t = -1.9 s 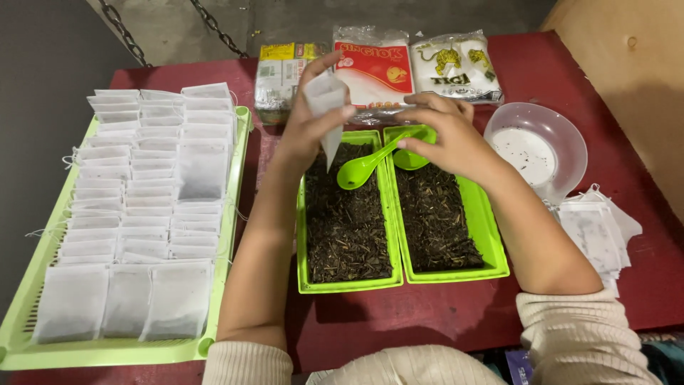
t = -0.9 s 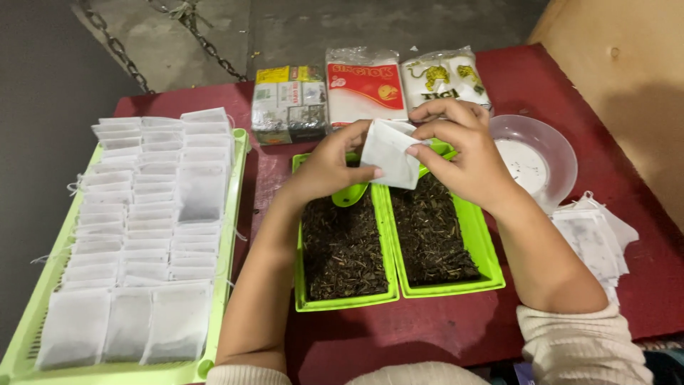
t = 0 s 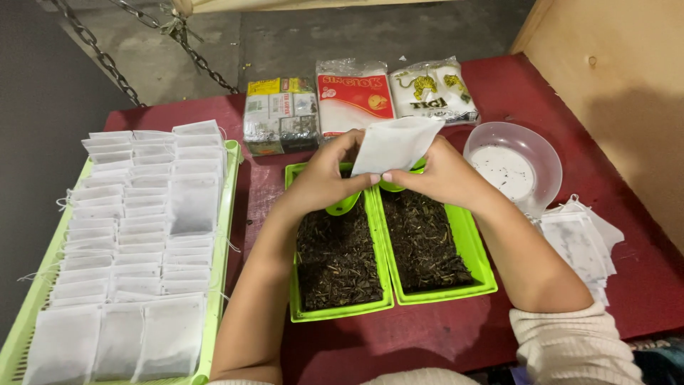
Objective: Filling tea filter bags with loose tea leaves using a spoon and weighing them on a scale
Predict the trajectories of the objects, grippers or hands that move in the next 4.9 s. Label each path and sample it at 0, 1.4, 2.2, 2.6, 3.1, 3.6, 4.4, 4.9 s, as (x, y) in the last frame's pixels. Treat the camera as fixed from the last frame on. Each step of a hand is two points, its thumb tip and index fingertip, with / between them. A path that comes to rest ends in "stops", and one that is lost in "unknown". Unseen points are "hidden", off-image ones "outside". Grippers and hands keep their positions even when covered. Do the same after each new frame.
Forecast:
white tea filter bag: (393, 148) (392, 135) (391, 147) (383, 134) (371, 125) (373, 130) (367, 150) (369, 166)
left hand: (378, 180)/(379, 146) (374, 163)/(372, 144) (378, 180)/(376, 139) (372, 168)/(373, 135) (367, 151)/(361, 128) (372, 154)/(366, 134) (374, 152)/(370, 142) (377, 172)/(376, 163)
right hand: (384, 176)/(377, 150) (390, 175)/(375, 151) (386, 180)/(379, 146) (384, 175)/(377, 151) (393, 158)/(381, 158) (393, 158)/(397, 155) (383, 172)/(383, 164) (390, 168)/(398, 134)

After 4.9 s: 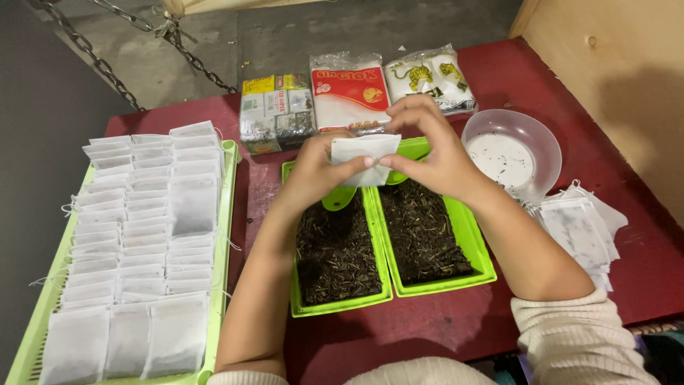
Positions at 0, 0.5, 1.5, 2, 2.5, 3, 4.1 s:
white tea filter bag: (363, 159) (367, 175) (443, 126) (512, 143) (512, 154) stops
left hand: (371, 165)/(370, 156) (377, 172)/(381, 154) (331, 144)/(327, 143) (328, 147)/(327, 143) (334, 155)/(330, 150) (336, 156)/(332, 157) (340, 160)/(336, 154)
right hand: (383, 160)/(389, 126) (383, 167)/(389, 160) (460, 127)/(467, 125) (538, 139)/(534, 142) (536, 148)/(541, 137) (563, 125)/(560, 121) (536, 146)/(535, 135)

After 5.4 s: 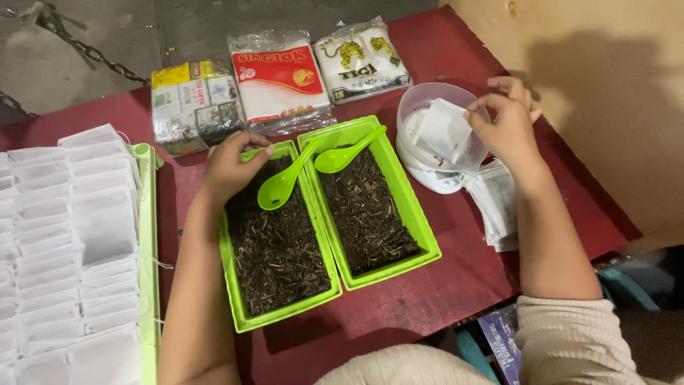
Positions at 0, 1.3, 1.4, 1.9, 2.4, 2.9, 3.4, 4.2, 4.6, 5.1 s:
white tea filter bag: (445, 130) (297, 160) (293, 160) (295, 170) (298, 178) (298, 167) (295, 174) (300, 173) (307, 178) (320, 166)
left hand: (271, 154)/(267, 146) (273, 149)/(269, 121) (272, 155)/(270, 132) (276, 163)/(275, 160) (285, 178)/(285, 168) (289, 183)/(285, 175) (284, 173)/(280, 170) (289, 176)/(291, 169) (288, 173)/(279, 169) (300, 167)/(302, 162)
right hand: (471, 118)/(472, 112) (312, 136)/(314, 129) (311, 138)/(312, 132) (302, 154)/(291, 137) (304, 161)/(309, 157) (303, 172)/(304, 168) (311, 163)/(316, 157) (312, 176)/(323, 167) (316, 177)/(320, 166) (333, 167)/(338, 162)

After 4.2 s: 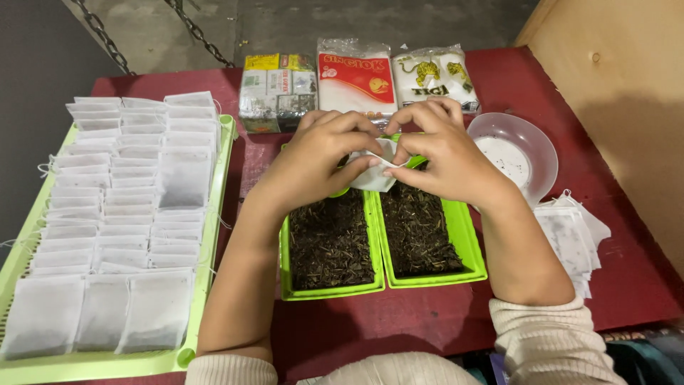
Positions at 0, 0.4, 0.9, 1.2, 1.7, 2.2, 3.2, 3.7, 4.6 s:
white tea filter bag: (374, 167) (380, 172) (396, 164) (395, 185) (392, 177) (391, 156) (210, 177) (173, 200) (188, 191)
left hand: (374, 164)/(377, 158) (370, 163)/(362, 158) (382, 159)/(383, 155) (388, 176)/(373, 173) (379, 179)/(374, 173) (375, 152)/(382, 134) (203, 189)/(199, 157) (158, 213)/(142, 175) (166, 177)/(151, 156)
right hand: (388, 171)/(402, 164) (395, 171)/(401, 163) (415, 165)/(418, 162) (410, 185)/(413, 177) (408, 175)/(410, 167) (405, 154)/(402, 108) (254, 168)/(256, 173) (201, 174)/(211, 175) (217, 193)/(221, 176)

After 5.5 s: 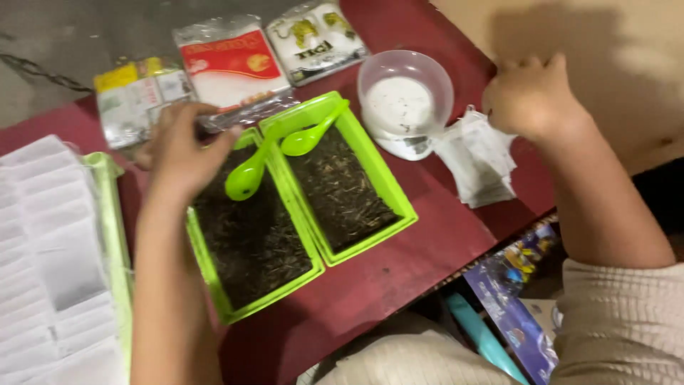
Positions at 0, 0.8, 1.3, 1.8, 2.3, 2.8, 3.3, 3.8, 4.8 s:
white tea filter bag: (478, 156) (485, 161) (279, 163) (230, 160) (256, 158) (260, 164) (274, 169) (265, 159) (259, 148)
left hand: (237, 131)/(218, 115) (264, 179)/(259, 151) (251, 167)/(245, 134) (238, 145)/(231, 141) (252, 155)/(246, 141) (248, 159)/(252, 157) (257, 164)/(257, 159) (256, 160)/(254, 157) (251, 156)/(255, 148)
right hand: (501, 108)/(494, 106) (492, 134)/(480, 136) (275, 139)/(276, 138) (262, 149)/(255, 133) (265, 137)/(268, 131) (288, 156)/(290, 149) (284, 156)/(288, 149) stops

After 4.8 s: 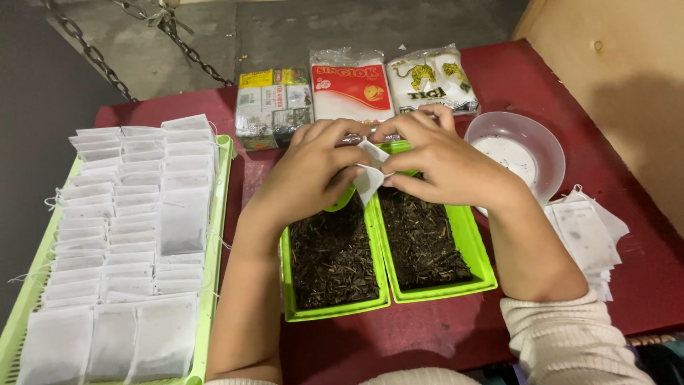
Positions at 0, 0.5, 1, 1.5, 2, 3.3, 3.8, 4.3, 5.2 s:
white tea filter bag: (369, 172) (369, 173) (371, 171) (374, 168) (365, 166) (378, 183) (368, 186) (364, 183) (365, 190)
left hand: (359, 177)/(366, 171) (364, 192)/(367, 175) (358, 181)/(361, 171) (361, 189)/(373, 183) (350, 174)/(361, 172) (361, 191)/(365, 185) (362, 187)/(362, 181) (362, 186)/(358, 179) (358, 179)/(359, 175)
right hand: (385, 184)/(388, 182) (381, 185)/(386, 180) (378, 185)/(389, 179) (387, 154)/(379, 152) (397, 158)/(387, 170) (385, 189)/(391, 182) (386, 184)/(397, 177) (385, 181)/(398, 175) (380, 186)/(392, 179)

